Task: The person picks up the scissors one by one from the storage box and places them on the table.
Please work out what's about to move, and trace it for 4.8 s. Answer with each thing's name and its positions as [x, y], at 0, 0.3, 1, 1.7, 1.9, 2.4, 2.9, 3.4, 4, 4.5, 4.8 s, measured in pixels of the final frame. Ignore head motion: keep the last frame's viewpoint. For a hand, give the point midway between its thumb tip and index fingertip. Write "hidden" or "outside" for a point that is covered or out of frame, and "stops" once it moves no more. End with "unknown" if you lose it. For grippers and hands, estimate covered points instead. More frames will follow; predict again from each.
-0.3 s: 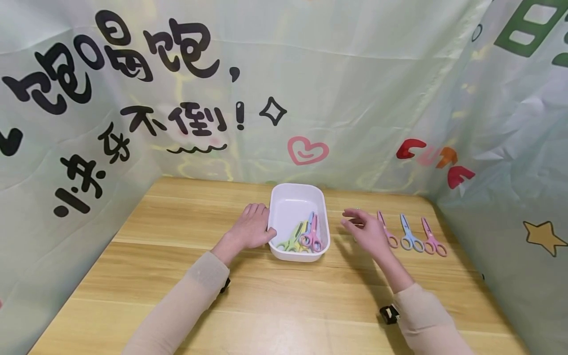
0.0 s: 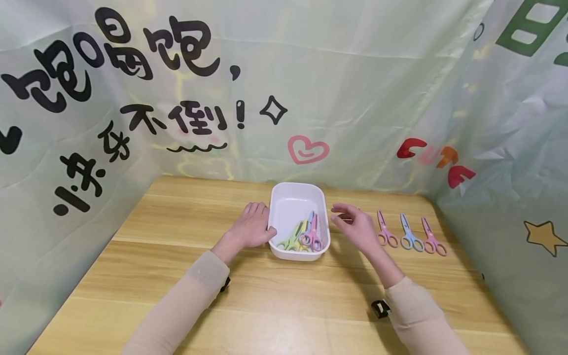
light green scissors: [293, 239] [293, 239] [293, 239] [290, 242] [290, 242] [286, 237] [281, 235] stops
right hand: [337, 212] [325, 213] [301, 227] [293, 229] [294, 229] [295, 226] [290, 224] [285, 227] [283, 231] stops

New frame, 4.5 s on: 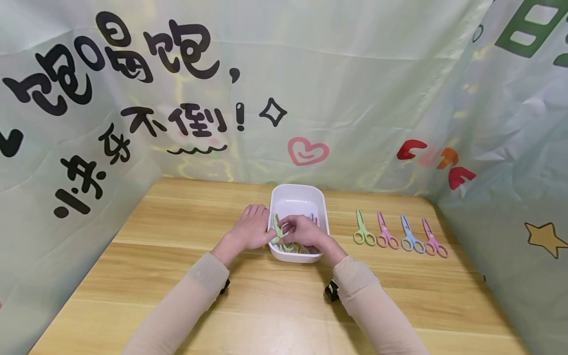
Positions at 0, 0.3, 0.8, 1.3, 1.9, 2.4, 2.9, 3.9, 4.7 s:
light green scissors: [280, 235] [280, 234] [280, 233] [281, 230] [287, 224] [295, 218] [305, 215] [327, 212] [341, 216]
right hand: [283, 236] [283, 234] [284, 231] [286, 227] [293, 220] [301, 216] [312, 213] [335, 211] [349, 214]

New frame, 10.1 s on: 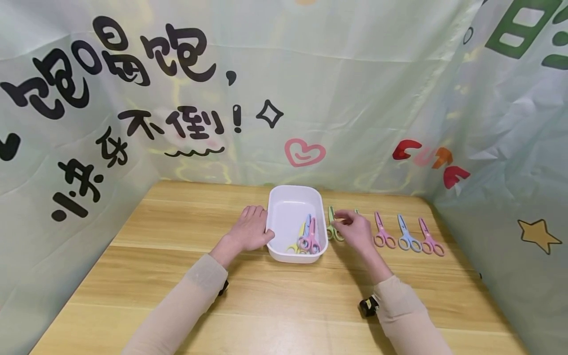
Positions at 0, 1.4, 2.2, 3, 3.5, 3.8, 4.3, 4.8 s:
pink scissors: [311, 239] [311, 239] [303, 243] [288, 243] [287, 242] [282, 237] stops
right hand: [340, 219] [304, 236] [301, 241] [285, 239] stops

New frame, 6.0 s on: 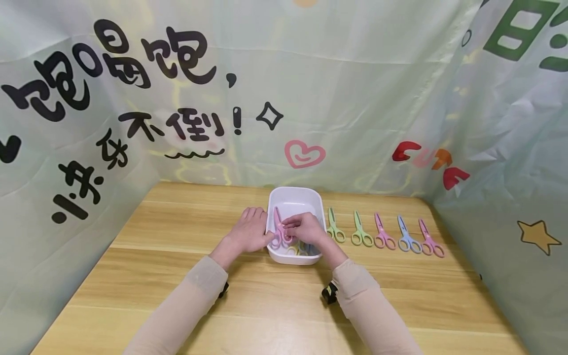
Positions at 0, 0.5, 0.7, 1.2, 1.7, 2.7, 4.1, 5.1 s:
pink scissors: [280, 231] [285, 223] [289, 221] [304, 217] [319, 219] [340, 235] [340, 274] [340, 277]
right hand: [288, 229] [294, 223] [299, 221] [314, 218] [329, 221] [351, 235] [350, 274] [351, 277]

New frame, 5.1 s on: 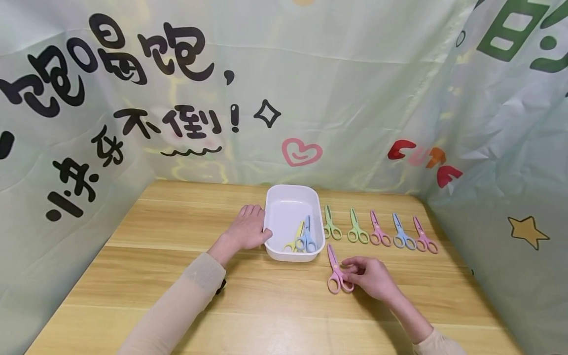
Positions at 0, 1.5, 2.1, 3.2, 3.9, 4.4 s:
yellow scissors: [296, 240] [296, 240] [296, 240] [296, 240] [293, 248] [282, 244]
right hand: [348, 274] [345, 250] [320, 231] [289, 237] [287, 246] [281, 241]

